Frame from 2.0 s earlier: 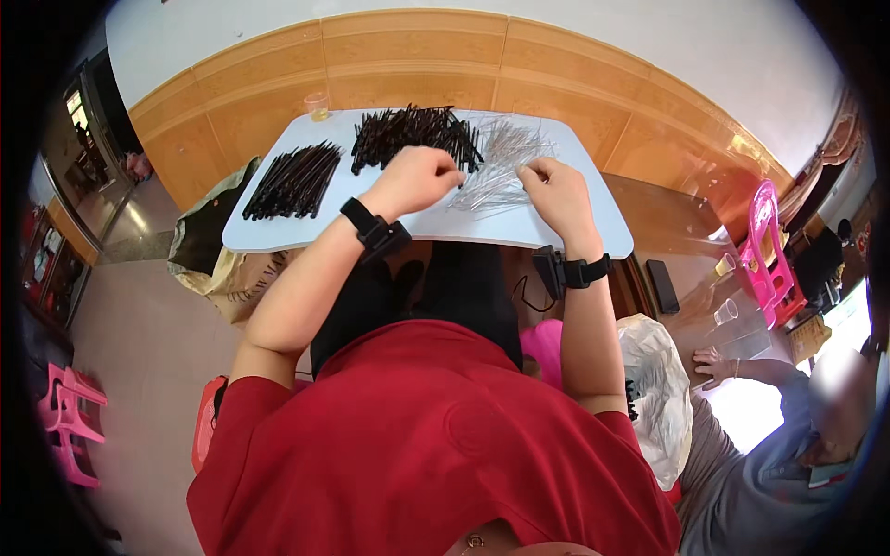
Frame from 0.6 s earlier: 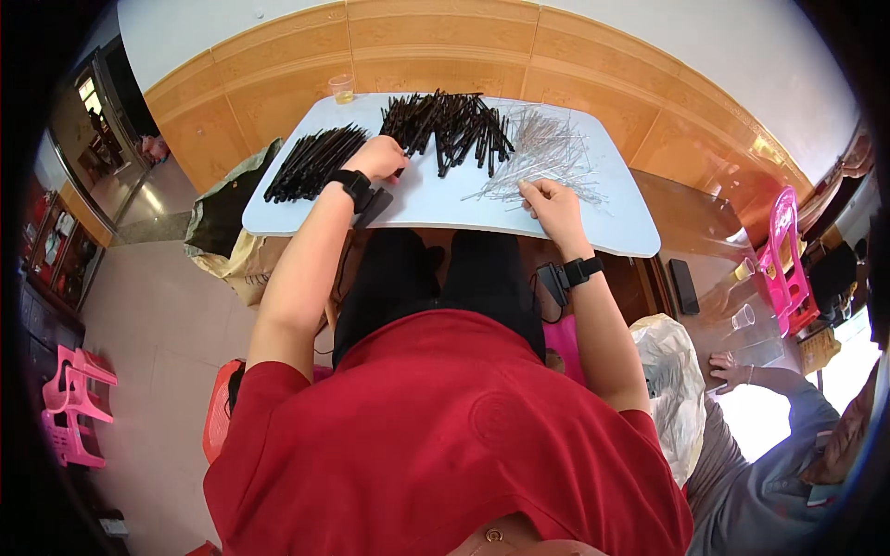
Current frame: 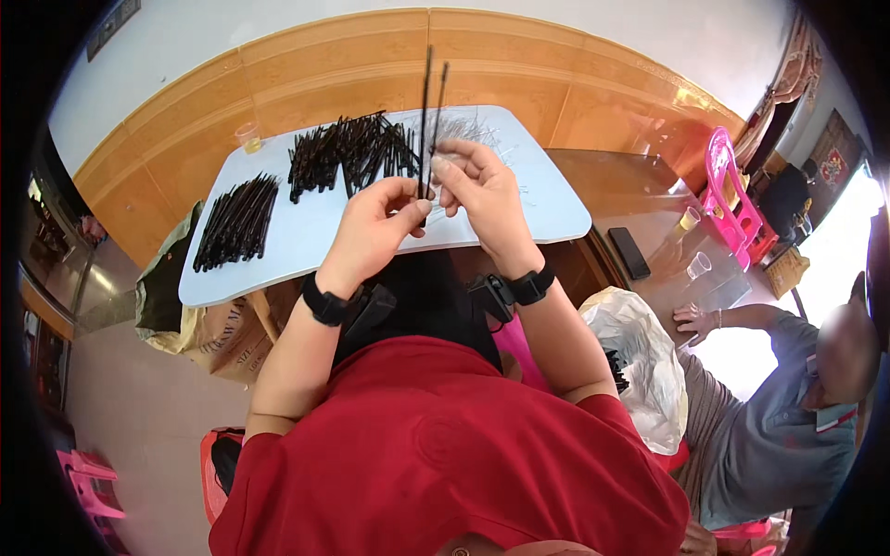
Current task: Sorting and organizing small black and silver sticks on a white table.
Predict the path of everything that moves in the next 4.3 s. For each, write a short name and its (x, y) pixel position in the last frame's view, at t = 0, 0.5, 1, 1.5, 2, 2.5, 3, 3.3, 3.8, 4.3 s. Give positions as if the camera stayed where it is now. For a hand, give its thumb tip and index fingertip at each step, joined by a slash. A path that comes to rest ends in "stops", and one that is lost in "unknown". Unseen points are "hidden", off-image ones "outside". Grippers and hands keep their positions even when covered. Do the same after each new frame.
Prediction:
black hinged stick: (428, 139) (406, 116) (361, 70) (380, 166) (325, 114) (345, 134) (390, 165) (391, 162) (395, 162) (403, 159)
thin silver wire: hidden hidden hidden hidden hidden hidden hidden (476, 183) (497, 160) (470, 150)
left hand: (427, 206)/(429, 204) (416, 173)/(426, 168) (375, 118)/(391, 110) (394, 211)/(398, 208) (367, 169)/(373, 158) (375, 187)/(379, 178) (395, 206)/(398, 204) (398, 208)/(401, 207) (400, 209)/(402, 207) (416, 201)/(422, 200)
right hand: (438, 165)/(439, 152) (456, 157)/(448, 151) (532, 106)/(510, 90) (435, 231)/(427, 203) (639, 131)/(676, 114) (515, 131)/(516, 144) (500, 175)/(506, 174) (506, 174)/(509, 173) (520, 152)/(527, 153) (500, 139)/(491, 139)

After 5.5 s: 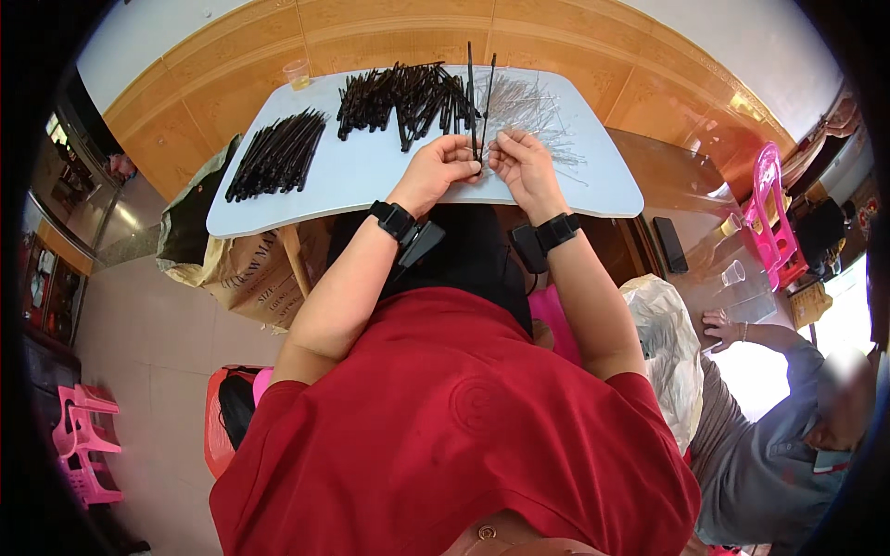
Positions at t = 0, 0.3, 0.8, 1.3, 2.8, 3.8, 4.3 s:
black hinged stick: (480, 111) (483, 113) (486, 114) (477, 115) (486, 123) (426, 91) (274, 144)
thin silver wire: (510, 131) (509, 127) (507, 134) (491, 139) hidden hidden hidden
left hand: (477, 164)/(481, 145) (477, 166)/(483, 147) (477, 167)/(484, 148) (472, 157)/(475, 152) (470, 160)/(468, 155) (405, 139)/(400, 133) (253, 160)/(248, 163)
right hand: (505, 134)/(501, 134) (499, 139)/(493, 139) (497, 140)/(491, 142) (496, 133)/(496, 129) (501, 138)/(506, 132) (509, 132)/(512, 116) (503, 136)/(507, 120)

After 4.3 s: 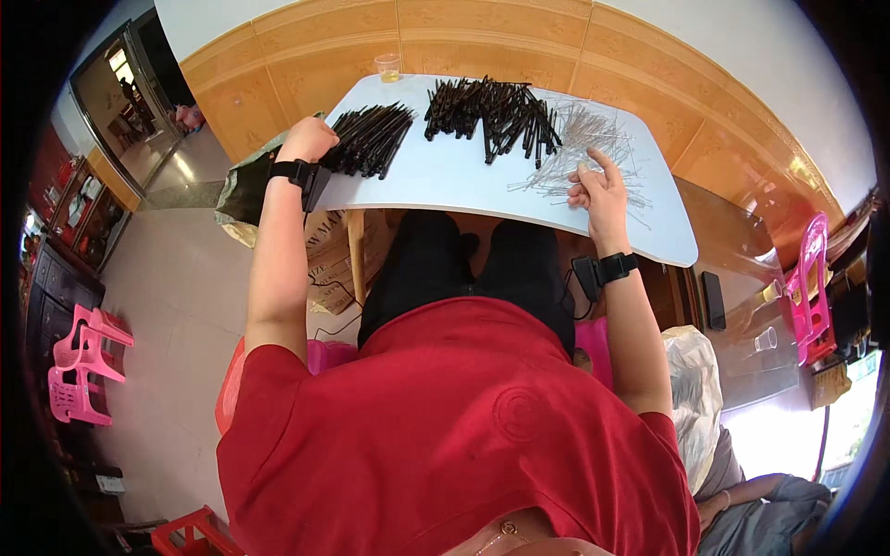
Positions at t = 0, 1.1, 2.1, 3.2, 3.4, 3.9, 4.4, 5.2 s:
black hinged stick: hidden hidden (479, 146) (465, 141) (473, 110) (480, 75) (584, 137) (581, 141)
thin silver wire: hidden hidden hidden (592, 203) (589, 203) (594, 199) (597, 165) (595, 172)
left hand: (335, 139)/(329, 142) (485, 147)/(464, 151) (462, 158)/(455, 160) (447, 152)/(441, 155) (439, 117)/(432, 113) (442, 93)/(436, 91) (557, 165)/(566, 165) (566, 190)/(567, 178)
right hand: (581, 167)/(587, 152) (575, 171)/(569, 162) (549, 223)/(561, 206) (625, 209)/(632, 208) (626, 206)/(633, 207) (627, 188)/(632, 190) (619, 160)/(611, 158) (607, 167)/(601, 166)

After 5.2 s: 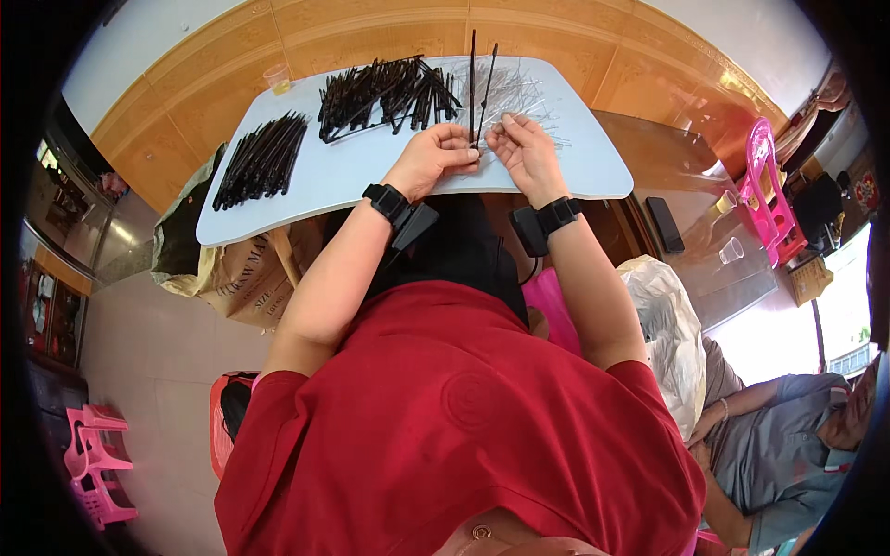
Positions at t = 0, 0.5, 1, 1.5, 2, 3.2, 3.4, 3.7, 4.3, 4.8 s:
black hinged stick: (478, 97) (477, 97) (477, 96) (475, 96) (474, 98) (473, 105) (477, 105) (471, 106) (470, 108) (483, 115)

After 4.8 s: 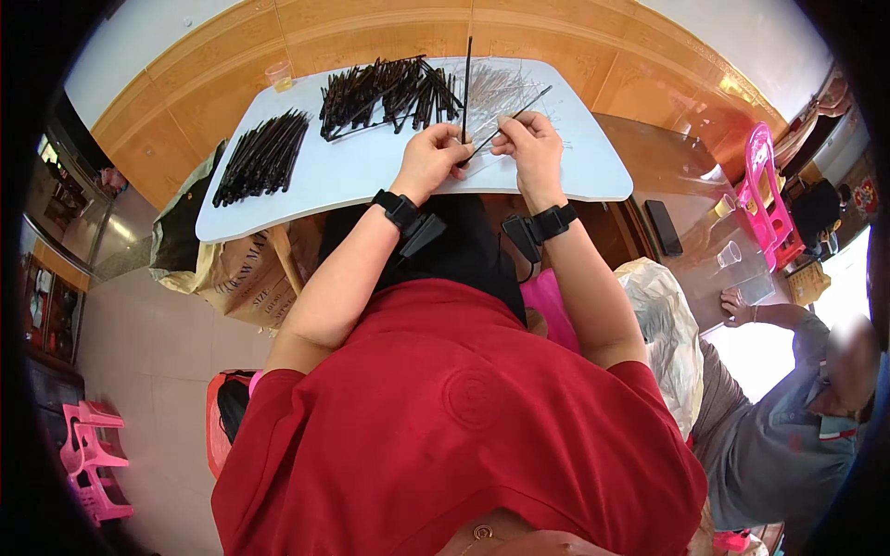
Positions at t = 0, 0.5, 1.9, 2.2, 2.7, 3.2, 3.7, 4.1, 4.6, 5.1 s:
black hinged stick: (484, 115) (355, 56) hidden hidden hidden hidden hidden hidden hidden hidden
thin silver wire: hidden hidden hidden (517, 112) (529, 124) (527, 123) (537, 127) (542, 127) (557, 128) (559, 118)
left hand: (471, 149)/(468, 142) (342, 122)/(335, 111) (433, 168)/(430, 166) stops
right hand: (503, 119)/(503, 120) (502, 121)/(503, 108) (478, 194)/(480, 188) (547, 107)/(548, 105) (582, 105)/(578, 103) (567, 113)/(564, 110) (578, 121)/(577, 118) (580, 122)/(580, 119) (577, 116)/(576, 115) (575, 117)/(574, 114)

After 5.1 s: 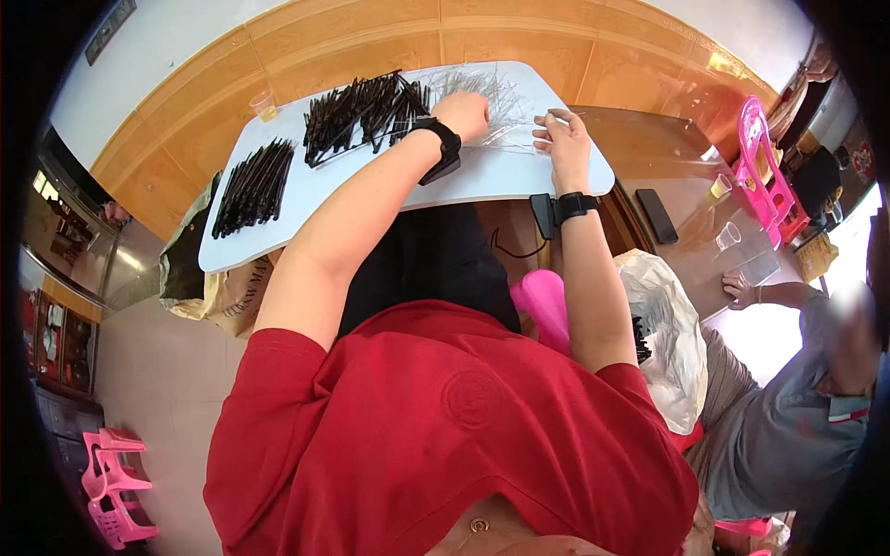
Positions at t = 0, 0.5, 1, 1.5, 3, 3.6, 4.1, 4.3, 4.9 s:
black hinged stick: (338, 153) (338, 153) (338, 153) (338, 153) (338, 153) (338, 153) (350, 144) (356, 143) (306, 176)
thin silver wire: (534, 118) (540, 120) (536, 119) (542, 124) (547, 123) (526, 103) (496, 111) (496, 115) (482, 126)
left hand: (476, 124)/(481, 120) (487, 121)/(491, 119) (485, 143)/(480, 135) (480, 135)/(480, 133) (489, 116)/(495, 110) (485, 128)/(478, 133) (338, 131)/(338, 127) (332, 119)/(336, 117) (297, 156)/(308, 148)
right hand: (549, 115)/(549, 112) (558, 112)/(558, 110) (554, 110)/(554, 107) (558, 113)/(557, 110) (566, 112)/(565, 109) (530, 104)/(522, 98) (524, 103)/(512, 104) (521, 106)/(511, 108) (500, 114)/(494, 116)

